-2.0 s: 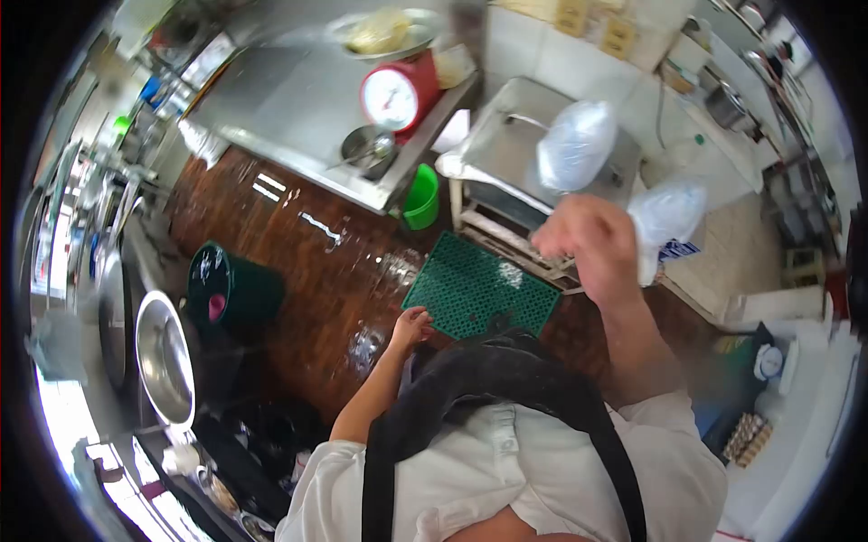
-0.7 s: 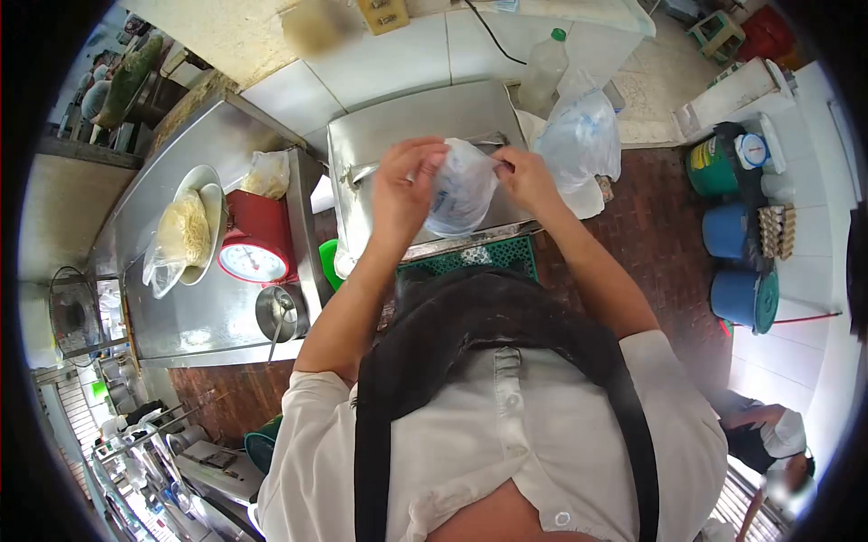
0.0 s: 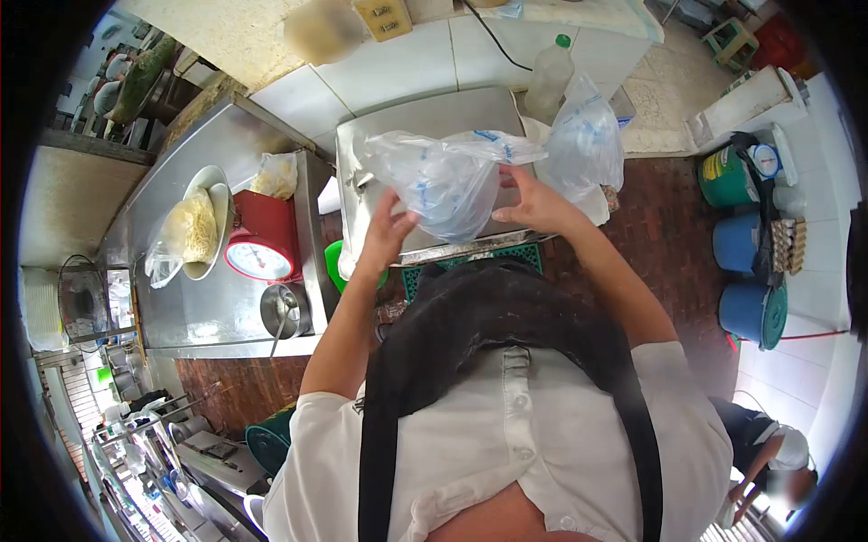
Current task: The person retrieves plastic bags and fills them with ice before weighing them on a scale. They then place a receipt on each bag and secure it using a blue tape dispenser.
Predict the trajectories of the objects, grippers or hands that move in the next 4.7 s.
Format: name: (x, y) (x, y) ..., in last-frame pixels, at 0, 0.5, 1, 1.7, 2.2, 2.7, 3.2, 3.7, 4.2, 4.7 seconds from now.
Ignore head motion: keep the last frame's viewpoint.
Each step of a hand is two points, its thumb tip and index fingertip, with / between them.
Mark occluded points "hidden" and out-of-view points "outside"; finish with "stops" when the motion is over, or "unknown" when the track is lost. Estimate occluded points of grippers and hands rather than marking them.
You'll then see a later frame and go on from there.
translucent plastic bag with a round container inside: (448, 187) (431, 200) (449, 200) (451, 182) (462, 187) stops
left hand: (408, 202)/(397, 179) (419, 230)/(409, 214) (458, 230)/(438, 178) (452, 222)/(433, 184) (401, 247)/(398, 254) (438, 261)/(432, 263) (456, 259)/(450, 260) (454, 257)/(448, 258) (445, 255)/(439, 256) (432, 253)/(427, 254)
right hand: (498, 188)/(497, 163) (504, 214)/(504, 205) (464, 232)/(458, 149) (472, 216)/(485, 159) (520, 245)/(520, 209) (555, 266)/(558, 226) (554, 283)/(560, 245) (557, 290)/(563, 253) (558, 289)/(564, 252) (558, 284)/(564, 244)

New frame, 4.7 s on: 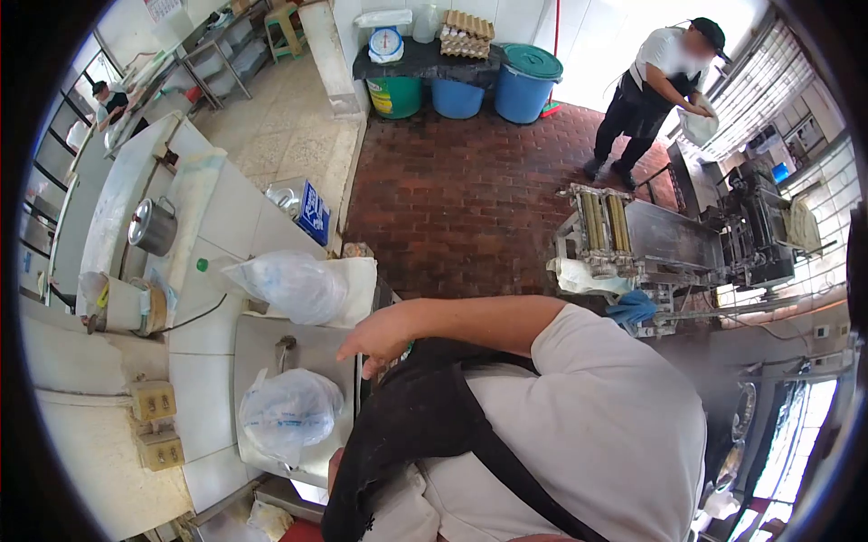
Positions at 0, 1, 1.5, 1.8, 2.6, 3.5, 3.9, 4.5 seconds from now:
translucent plastic bag with a round container inside: (290, 413) (292, 413) (268, 418) (291, 407) stops
printed paper receipt: hidden hidden (153, 302) (153, 302) (153, 302) (153, 281) (152, 285) (149, 311)
left hand: (353, 439)/(354, 441) (283, 452)/(266, 439) (263, 428)/(237, 422) (288, 447)/(280, 445) (356, 437)/(341, 433) (336, 435)/(332, 437) (346, 438)/(333, 437) (250, 464)/(254, 469)
right hand: (370, 375)/(344, 353) (364, 387)/(334, 367) (327, 420)/(295, 411) (318, 402)/(293, 397) (158, 300)/(161, 290) (160, 292)/(161, 271) (160, 291)/(156, 272) (161, 318)/(155, 299)

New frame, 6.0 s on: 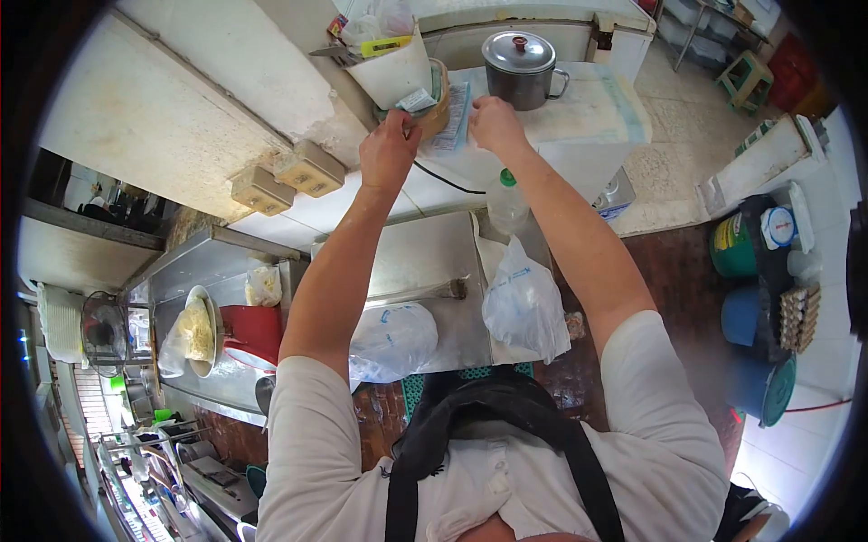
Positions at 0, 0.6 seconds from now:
left hand: (419, 125)/(405, 118) (397, 125)/(390, 112)
right hand: (469, 117)/(469, 105) (434, 123)/(427, 100)

